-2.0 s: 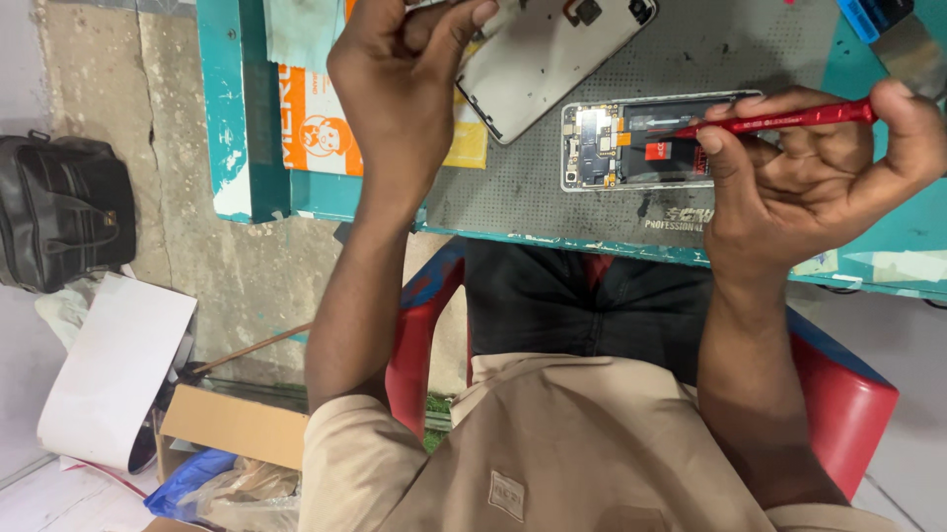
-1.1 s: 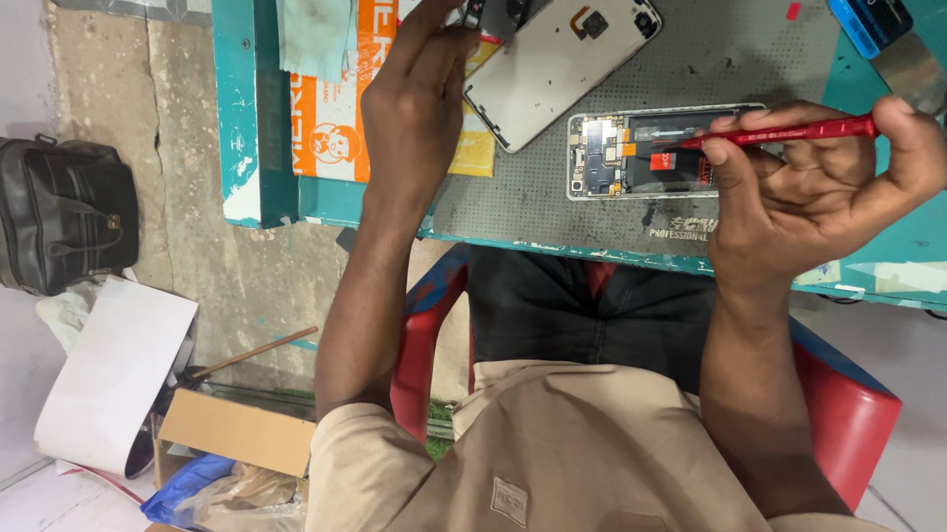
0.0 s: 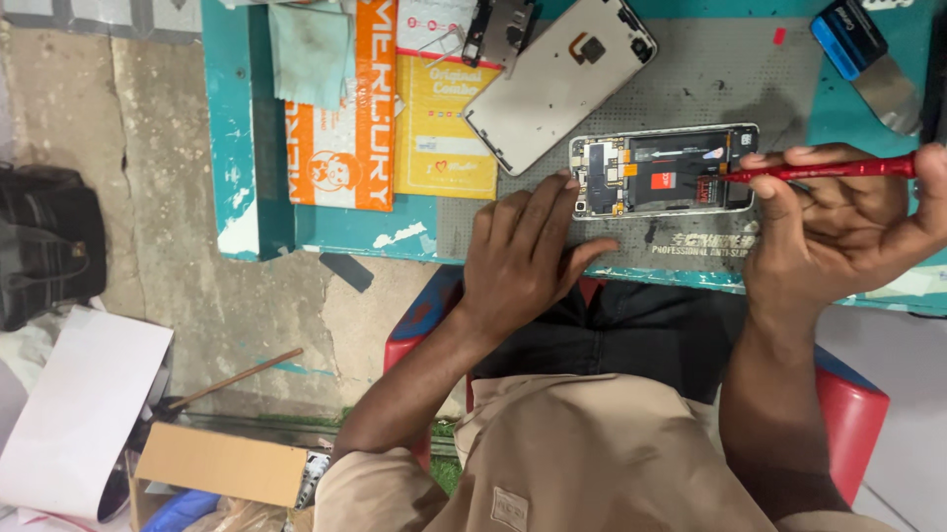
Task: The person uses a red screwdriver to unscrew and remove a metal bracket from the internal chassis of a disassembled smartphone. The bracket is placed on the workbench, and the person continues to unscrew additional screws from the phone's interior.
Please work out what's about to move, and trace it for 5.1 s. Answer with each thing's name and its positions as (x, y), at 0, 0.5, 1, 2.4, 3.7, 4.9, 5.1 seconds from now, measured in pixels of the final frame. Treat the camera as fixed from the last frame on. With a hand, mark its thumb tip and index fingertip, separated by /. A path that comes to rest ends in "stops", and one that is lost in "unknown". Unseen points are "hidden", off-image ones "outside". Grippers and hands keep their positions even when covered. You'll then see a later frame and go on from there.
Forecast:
red screwdriver: (814, 171) (821, 173) (828, 178) (809, 180) (807, 182) (869, 180) (878, 181)
left hand: (611, 243)/(568, 185) (606, 238)/(578, 191) (475, 70)/(473, 36) (469, 80)/(479, 62) (555, 101)/(553, 79) (623, 222)/(604, 133) (617, 217)/(603, 133)
right hand: (774, 179)/(923, 170) (772, 179)/(882, 164) (773, 186)/(925, 174) (766, 190)/(906, 181) (766, 190)/(907, 178) (850, 185)/(903, 172) (837, 193)/(921, 180)

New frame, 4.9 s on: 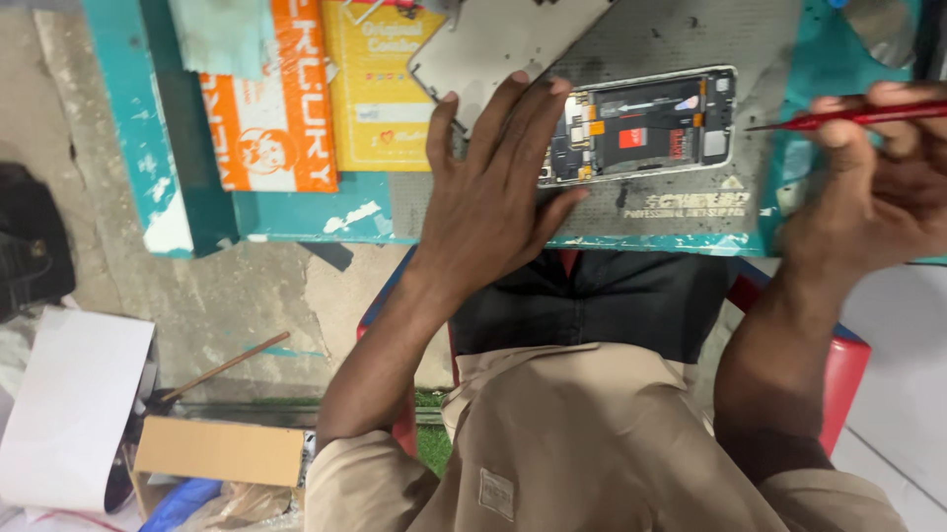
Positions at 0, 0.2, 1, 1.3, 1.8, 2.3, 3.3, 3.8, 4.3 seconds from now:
red screwdriver: (855, 117) (865, 119) (827, 139) (818, 145) (804, 141) (794, 139) (806, 121) stops
right hand: (834, 124)/(893, 105) (820, 135)/(912, 115) (793, 135)/(936, 124) (799, 140)/(919, 130) (787, 142)/(882, 120) (751, 139)/(884, 119) (765, 137)/(896, 96) (751, 159)/(866, 118) (737, 146)/(891, 106)

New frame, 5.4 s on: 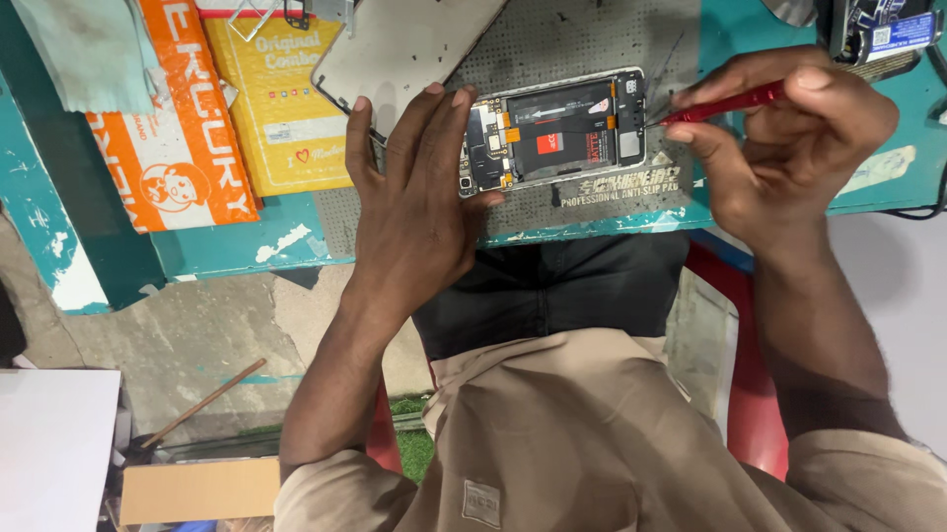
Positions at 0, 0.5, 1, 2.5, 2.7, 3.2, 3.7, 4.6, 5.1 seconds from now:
red screwdriver: (718, 106) (711, 110) (719, 108) (708, 104) (715, 103) (768, 123) (720, 145) (708, 154) (700, 160)
left hand: (503, 194)/(456, 100) (499, 196)/(455, 104) (509, 196)/(465, 103) (647, 127)/(632, 114) (643, 123)/(624, 111) (532, 75)/(537, 65) (394, 84)/(393, 68) (391, 81)/(393, 65) (375, 75)/(383, 47)
right hand: (679, 129)/(795, 83) (658, 150)/(763, 92) (659, 128)/(791, 83) (667, 121)/(779, 70) (665, 121)/(800, 77) (698, 145)/(861, 102) (668, 168)/(781, 110) (662, 164)/(757, 132) (701, 141)/(752, 144)

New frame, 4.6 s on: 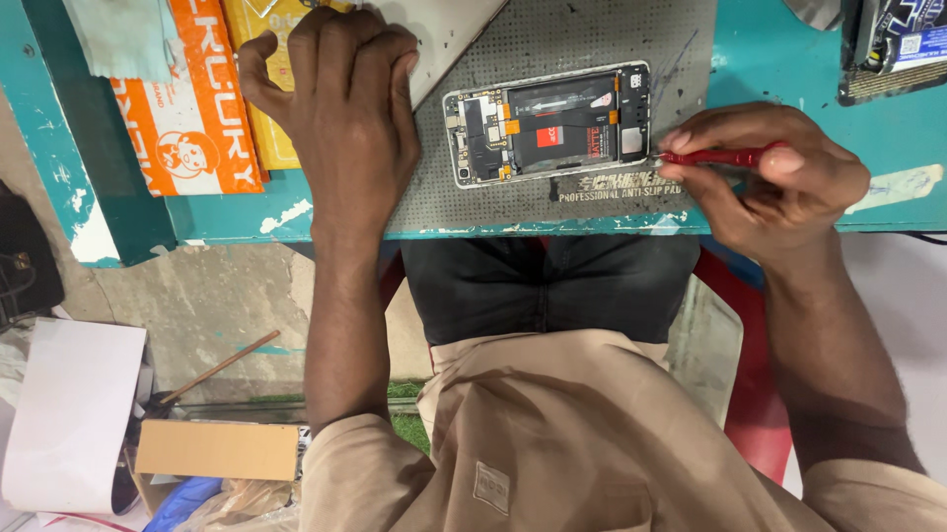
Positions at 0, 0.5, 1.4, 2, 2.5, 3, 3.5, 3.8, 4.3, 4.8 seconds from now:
red screwdriver: (710, 157) (702, 163) (708, 144) (710, 143) (705, 156) (714, 148) (713, 155) (715, 148) (729, 138) (720, 151)
left hand: (399, 67)/(401, 51) (382, 60)/(389, 33) (527, 205)/(550, 166) (526, 203)/(548, 162) (528, 201)/(545, 163) stops
right hand: (666, 165)/(756, 137) (709, 143)/(748, 148) (684, 162)/(766, 120) (672, 160)/(767, 116) (658, 194)/(755, 154) (679, 160)/(781, 131) (673, 178)/(754, 153) (674, 164)/(764, 134) (695, 153)/(811, 114) (685, 158)/(802, 132)

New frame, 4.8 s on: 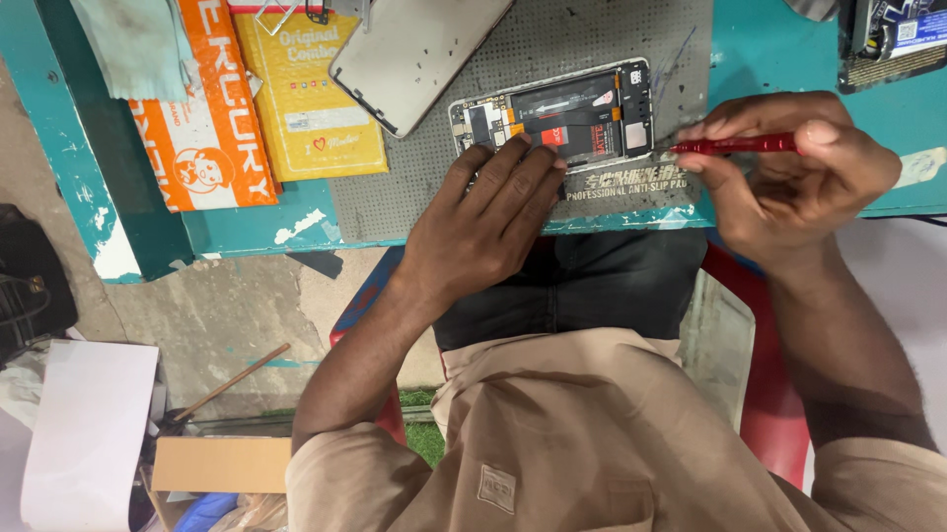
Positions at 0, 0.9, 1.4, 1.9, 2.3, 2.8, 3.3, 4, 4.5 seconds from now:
red screwdriver: (728, 145) (737, 136) (732, 142) (734, 142) (735, 128) (731, 123) (733, 124) (756, 120) (813, 96)
left hand: (542, 199)/(554, 161) (545, 200)/(557, 162) (547, 200)/(557, 162) (547, 199)/(556, 162) (586, 190)/(598, 154) (638, 163)/(641, 108) (628, 157)/(644, 106) (634, 159)/(646, 110) (626, 156)/(643, 123)
right hand: (692, 154)/(809, 124) (688, 166)/(798, 120) (678, 158)/(804, 129) (692, 150)/(805, 122) (684, 147)/(810, 108) (686, 141)/(803, 99) (677, 150)/(793, 110) (696, 129)/(837, 94) (745, 121)/(920, 70)

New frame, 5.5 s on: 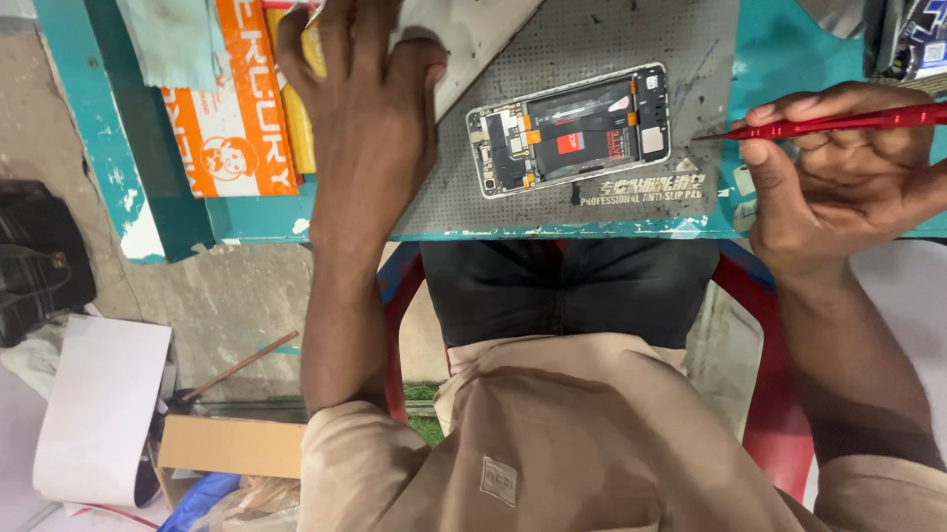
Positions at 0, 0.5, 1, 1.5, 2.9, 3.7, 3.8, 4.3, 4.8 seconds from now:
red screwdriver: (826, 124) (778, 146) (721, 166) (709, 169) (712, 190) (691, 197) (701, 189) (693, 173) (700, 162)
open smartphone chassis: (568, 130) (568, 130) (567, 126) (562, 127) (563, 157) (559, 160) (562, 157) (568, 140) (568, 135)
left hand: (431, 71)/(426, 60) (497, 146)/(503, 124) (535, 196)/(552, 163) (531, 198)/(548, 162) (529, 230)/(549, 187) (537, 228)/(550, 190) (537, 225)/(550, 188) (544, 212)/(554, 171) (540, 206)/(555, 163)
right hand: (757, 144)/outside (712, 159)/(888, 134) (680, 179)/(795, 156) (667, 175)/(762, 154) (697, 188)/(771, 167) (705, 196)/(717, 185) (706, 192)/(737, 161) (669, 192)/(735, 156) (673, 189)/(751, 136)

